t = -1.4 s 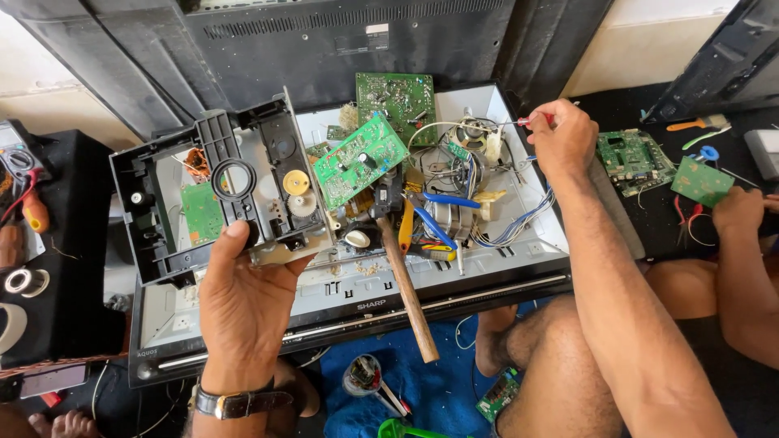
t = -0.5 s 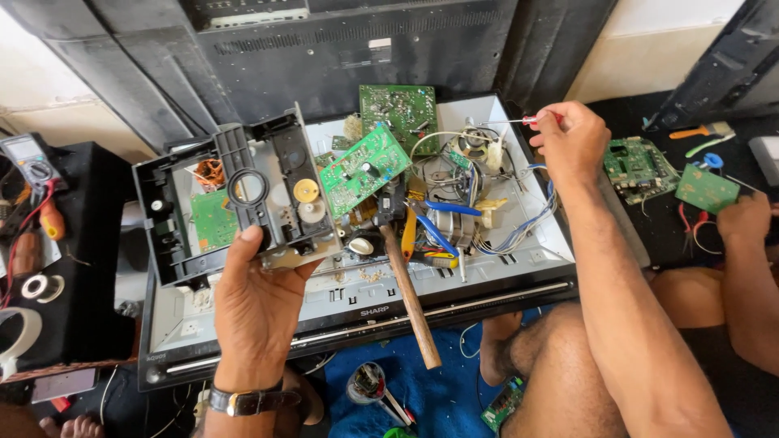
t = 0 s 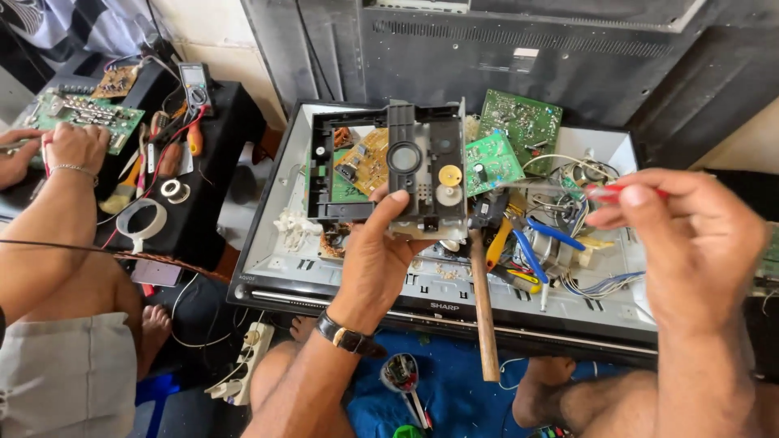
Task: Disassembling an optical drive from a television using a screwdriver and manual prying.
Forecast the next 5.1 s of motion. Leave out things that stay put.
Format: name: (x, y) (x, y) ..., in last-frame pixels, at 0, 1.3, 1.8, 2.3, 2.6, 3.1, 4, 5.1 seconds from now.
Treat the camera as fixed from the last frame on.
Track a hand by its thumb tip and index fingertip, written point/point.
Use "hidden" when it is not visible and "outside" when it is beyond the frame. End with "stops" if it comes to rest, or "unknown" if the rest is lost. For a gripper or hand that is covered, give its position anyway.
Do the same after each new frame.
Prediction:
red-handled screwdriver: (592, 192) (511, 218) (509, 223) (509, 223) (511, 224) (509, 223) (507, 221) (492, 227)
right hand: (629, 196)/(630, 184) (539, 226)/(540, 215) (532, 232)/(538, 218) (533, 235)/(540, 222) (534, 233)/(541, 220) (534, 231)/(541, 218) (530, 231)/(537, 220) (513, 243)/(516, 236)

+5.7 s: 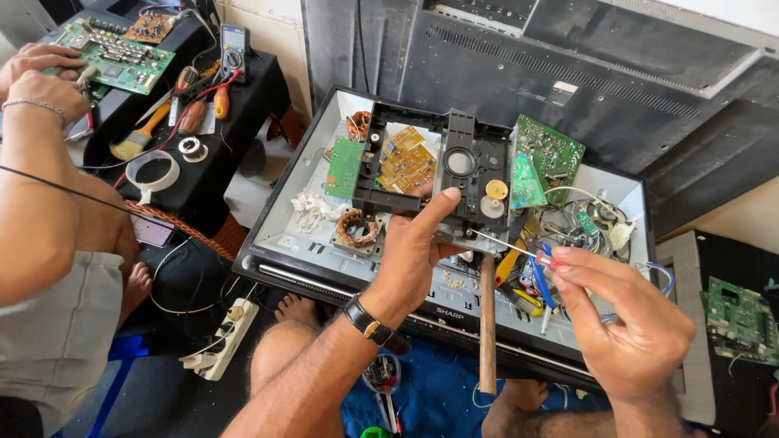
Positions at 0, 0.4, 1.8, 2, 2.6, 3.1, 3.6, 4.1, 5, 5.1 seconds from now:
black plastic optical drive frame: (436, 172) (450, 181) (458, 189) (456, 188) (451, 187) (452, 187) (450, 186) (449, 184) (432, 177) (432, 176)
red-handled screwdriver: (540, 258) (577, 244) (545, 261) (544, 266) (518, 271) (518, 271) (520, 267) (519, 263) (544, 296) (539, 299)
left hand: (450, 200)/(458, 192) (462, 209)/(439, 157) (462, 214)/(465, 196) (463, 213)/(465, 194) (462, 213)/(465, 191) (461, 210)/(465, 192) (464, 212)/(468, 190) (466, 212)/(467, 190) (439, 199)/(450, 187) (438, 199)/(451, 187)
right hand: (554, 279)/(568, 274) (594, 267)/(611, 256) (557, 279)/(570, 251) (547, 288)/(554, 261) (526, 289)/(525, 272) (525, 283)/(526, 268) (527, 280)/(528, 267) (524, 278)/(527, 263) (556, 311)/(556, 295) (551, 316)/(549, 299)

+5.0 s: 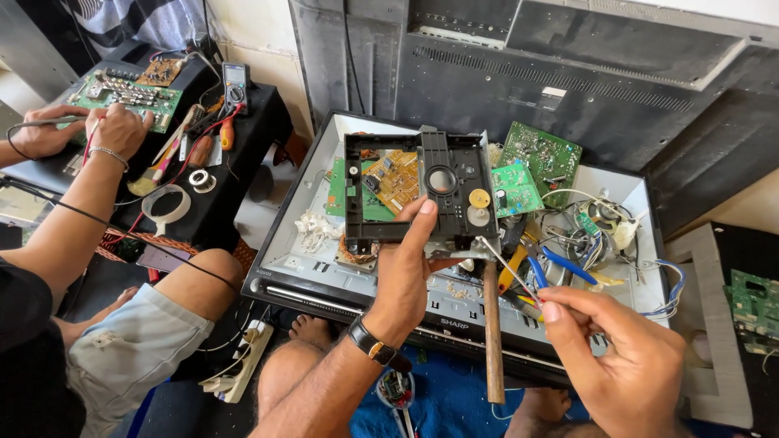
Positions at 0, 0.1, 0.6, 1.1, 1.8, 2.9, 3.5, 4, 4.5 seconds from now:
black plastic optical drive frame: (421, 191) (420, 190) (418, 189) (421, 190) (421, 188) (417, 187) (416, 188) (432, 195) (440, 197)
red-handled screwdriver: (537, 299) (533, 303) (540, 308) (533, 306) (528, 309) (523, 306) (530, 305) (525, 301) (528, 299)
left hand: (428, 212)/(440, 199) (426, 212)/(441, 198) (421, 214)/(435, 206) (425, 218)/(438, 219) (424, 220)/(436, 224) (422, 218)/(434, 220) (421, 220)/(434, 221) (443, 229)/(454, 229) (451, 235)/(458, 230)
right hand: (550, 314)/(549, 297) (546, 319)/(543, 302) (555, 320)/(551, 304) (545, 321)/(541, 305) (538, 322)/(536, 304) (517, 321)/(519, 298) (524, 321)/(530, 294) (538, 323)/(530, 302) (536, 305)/(540, 292)

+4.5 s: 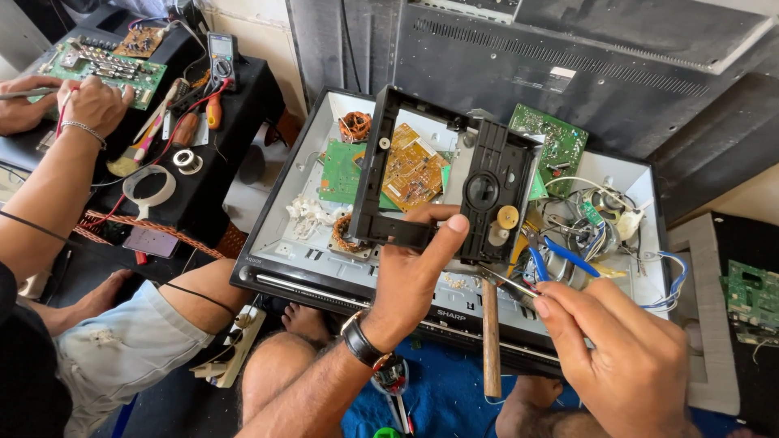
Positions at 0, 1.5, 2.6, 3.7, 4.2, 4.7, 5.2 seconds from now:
black plastic optical drive frame: (446, 184) (443, 183) (442, 186) (440, 192) (432, 200) (438, 208) (440, 211)
red-handled screwdriver: (537, 296) (523, 295) (519, 307) (520, 300) (518, 299) (537, 281) (544, 279)
left hand: (457, 226)/(463, 219) (456, 233)/(459, 218) (456, 237)/(460, 222) (452, 230)/(456, 223) (450, 227)/(452, 230) (455, 234)/(456, 235) (454, 231)/(458, 233)
right hand: (545, 302)/(550, 289) (511, 292)/(521, 299) (501, 293)/(521, 321) (503, 289)/(514, 300) (506, 312)/(511, 293) (524, 288)/(532, 279) (542, 276)/(549, 273)

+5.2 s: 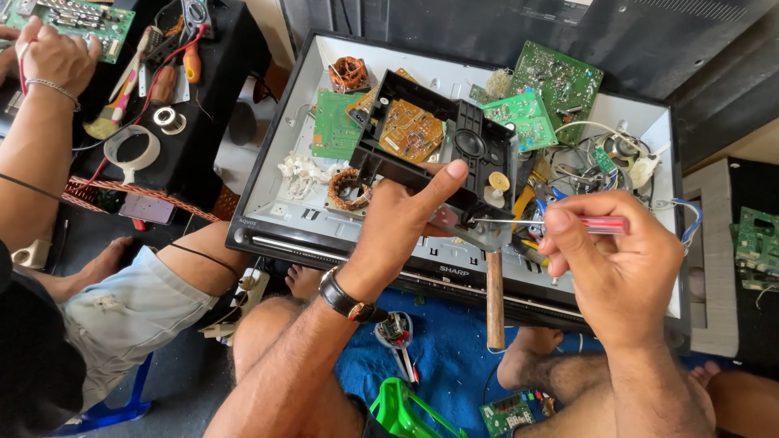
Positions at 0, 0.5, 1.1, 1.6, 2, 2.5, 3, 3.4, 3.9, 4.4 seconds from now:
black plastic optical drive frame: (438, 152) (450, 150) (447, 138) (450, 144) (456, 149) (462, 159) (471, 157) (472, 156) (470, 153) (462, 146)
red-handled screwdriver: (554, 223) (557, 218) (542, 246) (553, 243) (555, 247) (554, 235) (577, 229) (581, 229) (571, 235) (585, 240)
left hand: (454, 174)/(459, 178) (464, 187)/(471, 186) (463, 196)/(468, 177) (466, 196)/(473, 180) (474, 198)/(479, 184) (483, 199)/(486, 192) (490, 233)/(491, 190) (486, 235)/(487, 185) (485, 225)/(490, 183) (484, 215)/(479, 196)
right hand: (552, 220)/(559, 217) (547, 218)/(563, 206) (528, 261)/(535, 242) (526, 230)/(539, 227) (495, 240)/(501, 211) (494, 237)/(505, 225) (506, 235)/(512, 222) (511, 235)/(515, 223) (506, 235)/(511, 220) (528, 210)/(515, 203)

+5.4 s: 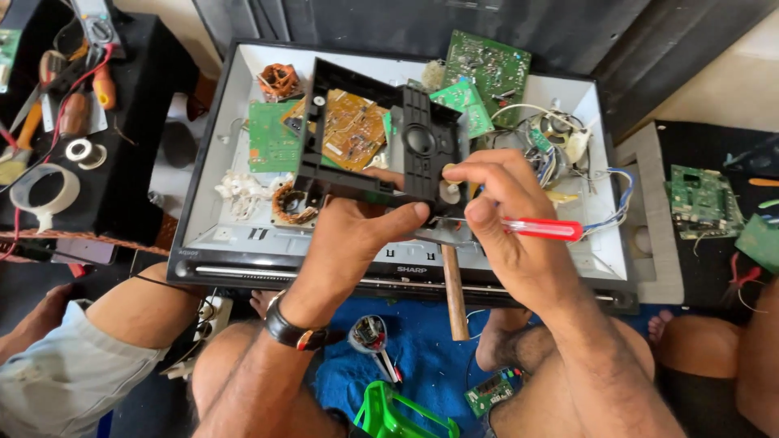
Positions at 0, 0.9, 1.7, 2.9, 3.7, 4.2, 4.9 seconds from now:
black plastic optical drive frame: (382, 146) (388, 153) (392, 149) (380, 146) (346, 122) (290, 111) (269, 107)
red-handled screwdriver: (514, 225) (674, 97) (619, 123) (636, 136) (556, 151) (494, 183) (443, 310)
left hand: (418, 215)/(414, 197) (414, 214)/(414, 206) (419, 217)/(413, 198) (407, 206)/(401, 183) (380, 183)/(365, 156) (333, 171)/(322, 144) (318, 164)/(304, 136)
right hand: (469, 207)/(445, 176) (672, 63)/(632, 102) (607, 103)/(599, 122) (626, 123)/(620, 130) (527, 166)/(531, 143) (475, 213)/(470, 164) (470, 329)/(439, 314)

